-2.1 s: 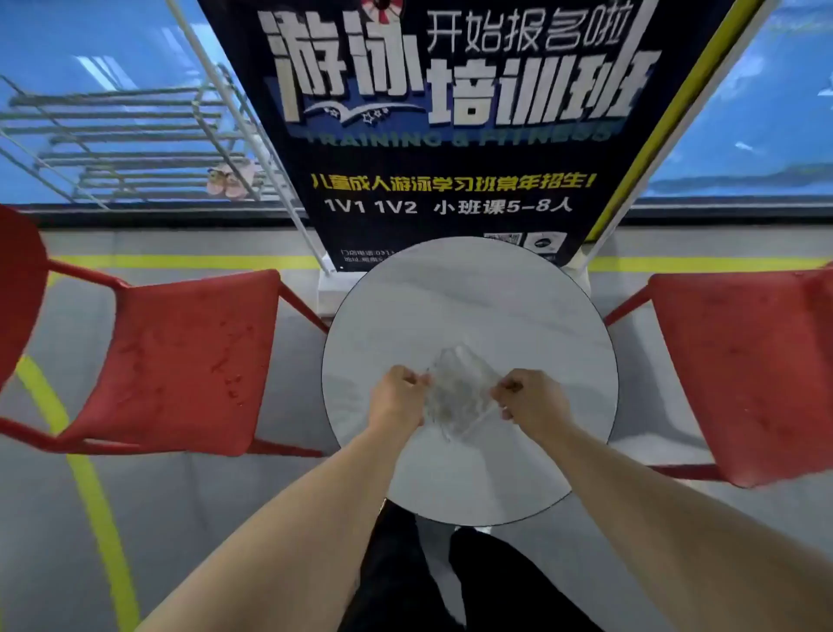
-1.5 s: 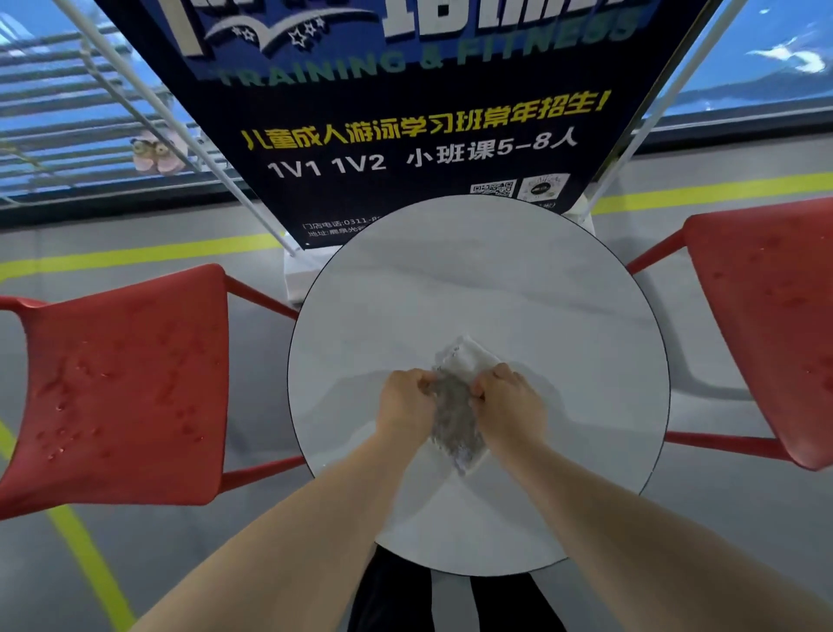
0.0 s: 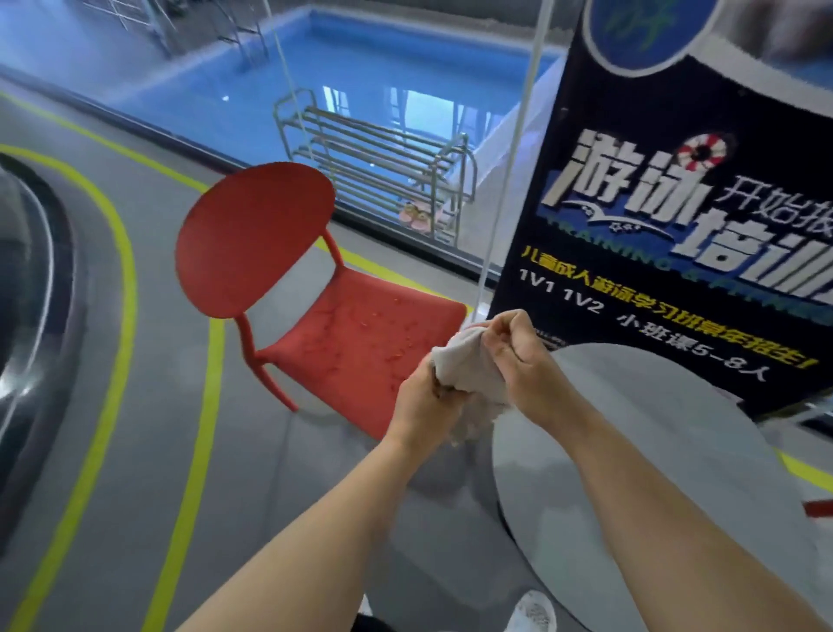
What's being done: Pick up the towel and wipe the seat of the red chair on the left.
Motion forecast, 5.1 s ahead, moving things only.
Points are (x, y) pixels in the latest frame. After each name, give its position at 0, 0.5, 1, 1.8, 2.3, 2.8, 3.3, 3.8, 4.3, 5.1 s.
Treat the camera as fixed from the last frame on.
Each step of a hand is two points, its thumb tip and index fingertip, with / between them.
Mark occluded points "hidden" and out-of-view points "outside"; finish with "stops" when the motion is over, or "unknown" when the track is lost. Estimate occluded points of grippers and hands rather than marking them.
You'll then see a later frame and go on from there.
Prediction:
light grey towel: (471, 374) (323, 351) (354, 295) (397, 329) (401, 316) (423, 323) (397, 302) (354, 295) (390, 315) (418, 342)
left hand: (464, 391)/(464, 362) (307, 348)/(320, 333) (321, 288)/(326, 291) (380, 314)/(377, 316) (386, 310)/(387, 289) (367, 318)/(370, 307) (336, 315)/(332, 313) (316, 326)/(313, 321) (345, 333)/(346, 327) (371, 355)/(375, 348)
right hand: (482, 328)/(485, 338) (339, 328)/(373, 301) (390, 297)/(384, 291) (431, 311)/(426, 322) (424, 297)/(438, 288) (411, 308)/(432, 302) (369, 294)/(382, 282) (321, 301)/(323, 284) (370, 316)/(380, 304) (399, 342)/(414, 327)

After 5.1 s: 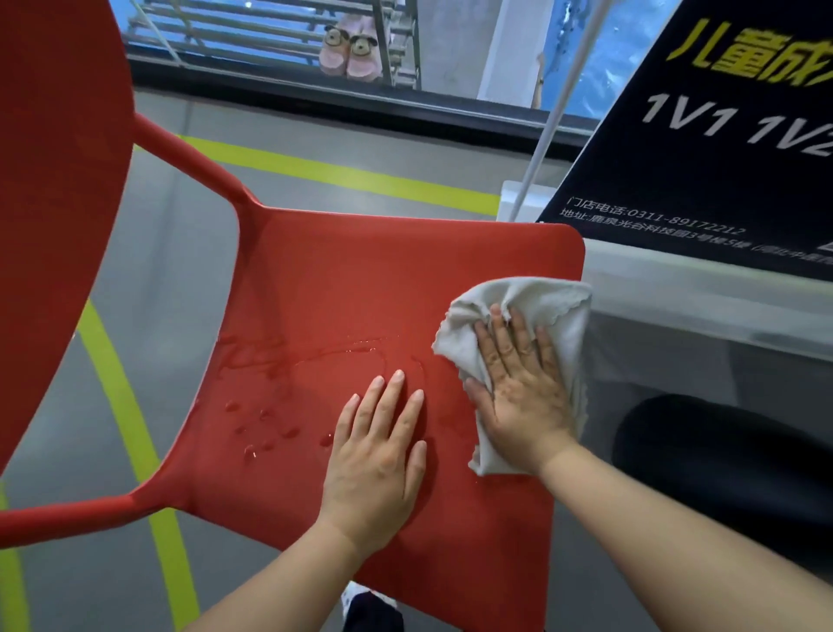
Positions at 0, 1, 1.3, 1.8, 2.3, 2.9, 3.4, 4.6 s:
light grey towel: (514, 358) (492, 376) (489, 310) (389, 409) (389, 365) (301, 386) (300, 286) (336, 505)
left hand: (420, 438)/(413, 397) (393, 436)/(383, 379) (391, 422)/(382, 376) (311, 459)/(302, 416) (271, 445)/(262, 406) (231, 459)/(223, 427) (214, 454)/(207, 424) (242, 552)/(238, 496)
right hand: (468, 372)/(487, 318) (442, 400)/(488, 328) (438, 323)/(444, 267) (340, 449)/(333, 391) (349, 392)/(350, 345) (264, 426)/(247, 381) (273, 311)/(253, 258) (310, 558)/(263, 534)

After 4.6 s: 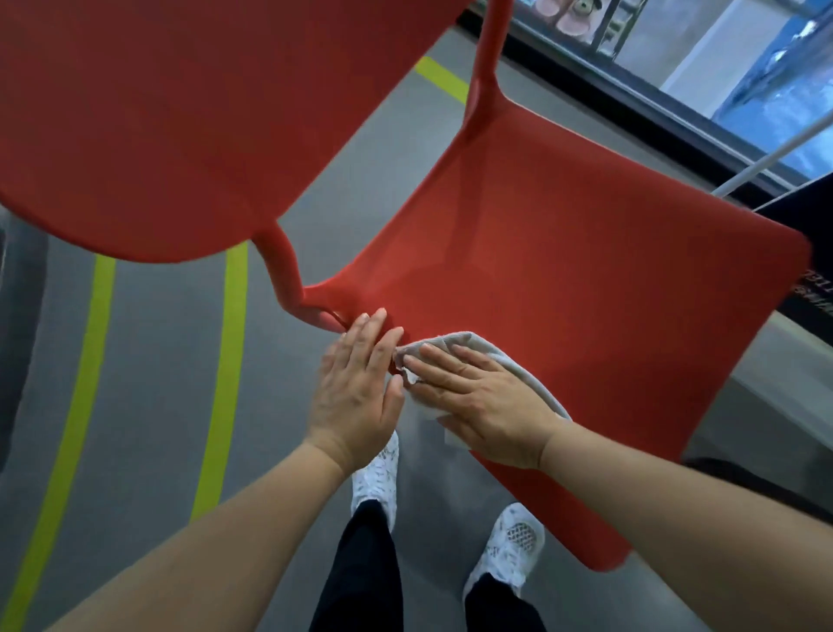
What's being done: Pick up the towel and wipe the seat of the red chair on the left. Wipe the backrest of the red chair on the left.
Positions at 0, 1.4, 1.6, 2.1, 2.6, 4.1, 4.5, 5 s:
light grey towel: (475, 378) (618, 263) (554, 319) (514, 478) hidden outside outside outside
left hand: (397, 372)/(393, 331) (490, 298)/(493, 251) (455, 310)/(455, 267) (451, 343)/(464, 310) outside unknown
right hand: (436, 409)/(402, 371) (567, 248)/(593, 199) (499, 318)/(508, 260) (497, 424)/(471, 400) unknown

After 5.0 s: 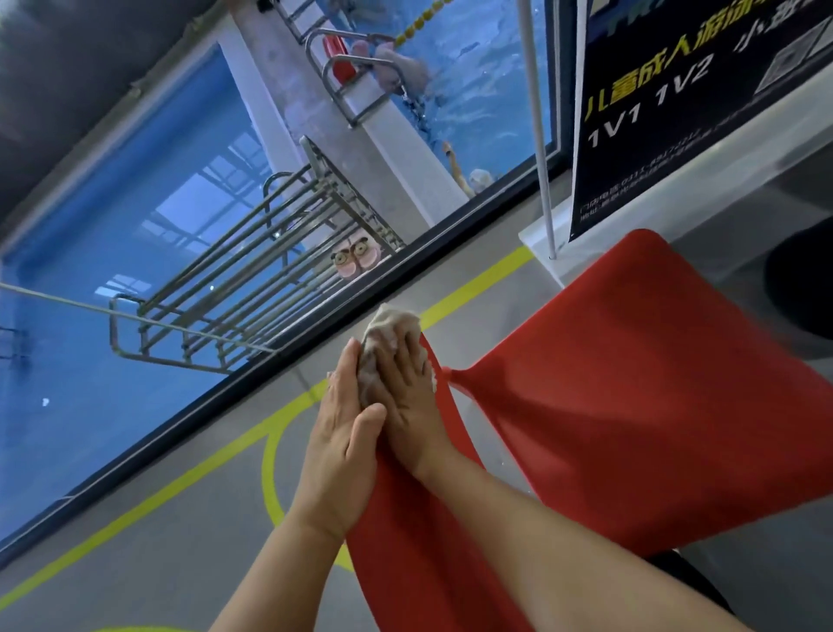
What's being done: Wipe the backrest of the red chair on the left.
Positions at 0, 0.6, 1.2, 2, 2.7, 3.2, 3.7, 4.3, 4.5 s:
light grey towel: (393, 349) (391, 458) (445, 621) (452, 455) outside outside (512, 549) outside outside
left hand: (379, 404)/(357, 334) (360, 444)/(359, 365) (408, 509)/(400, 432) (413, 464)/(413, 408) (432, 579)/(432, 560) (509, 588)/(498, 552) (493, 569)/(490, 519) outside outside
right hand: (372, 374)/(382, 327) (372, 486)/(368, 425) outside/(404, 574) (444, 463)/(442, 426) outside outside/(536, 628) (513, 558)/(498, 513) outside outside

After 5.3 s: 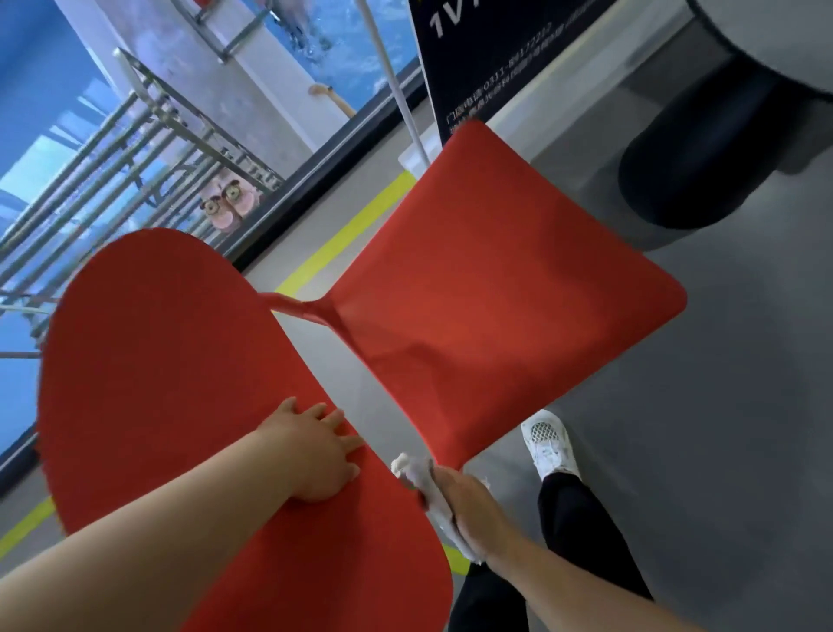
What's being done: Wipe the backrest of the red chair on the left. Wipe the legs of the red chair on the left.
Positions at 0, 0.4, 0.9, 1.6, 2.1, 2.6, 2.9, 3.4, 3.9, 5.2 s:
light grey towel: (433, 502) (395, 469) (256, 293) (316, 311) (380, 392) (431, 456) (398, 406) outside hidden outside
left hand: (358, 461)/(365, 430) (283, 408)/(290, 369) (234, 300)/(247, 251) (298, 313)/(296, 283) (327, 374)/(323, 344) (333, 428)/(325, 385) (320, 444)/(294, 385) (46, 468)/outside outside outside/(0, 462)
right hand: (428, 454)/(404, 480) (385, 437)/(363, 450) (234, 292)/(248, 270) (323, 317)/(305, 294) (396, 407)/(362, 383) (439, 464)/(418, 450) (404, 383)/(386, 366) outside unknown

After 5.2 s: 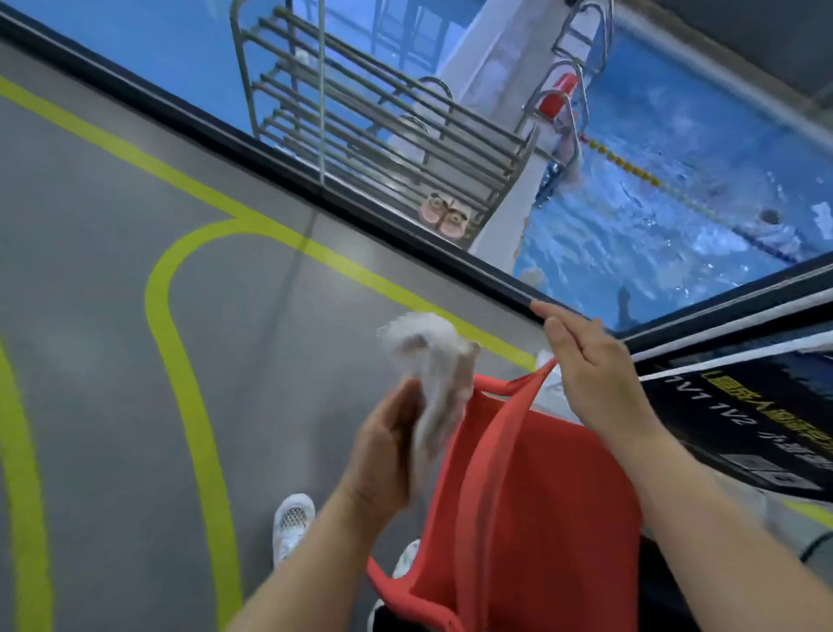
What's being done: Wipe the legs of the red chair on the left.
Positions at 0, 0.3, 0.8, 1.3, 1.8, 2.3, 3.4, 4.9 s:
light grey towel: (432, 381) (487, 424) (492, 394) (487, 445) (477, 486) (469, 477) (519, 386) (446, 517)
left hand: (431, 389)/(473, 388) (498, 432)/(520, 425) (511, 404)/(514, 383) (488, 464)/(476, 434) (485, 517)/(466, 476) (467, 500)/(456, 465) (511, 387)/(515, 365) (449, 504)/(455, 487)
right hand: (548, 317)/(528, 300) (479, 368)/(463, 372) (504, 386)/(526, 383) (500, 405)/(481, 420) (490, 483)/(475, 472) (478, 462)/(464, 449) (537, 372)/(538, 373) (449, 540)/(466, 516)

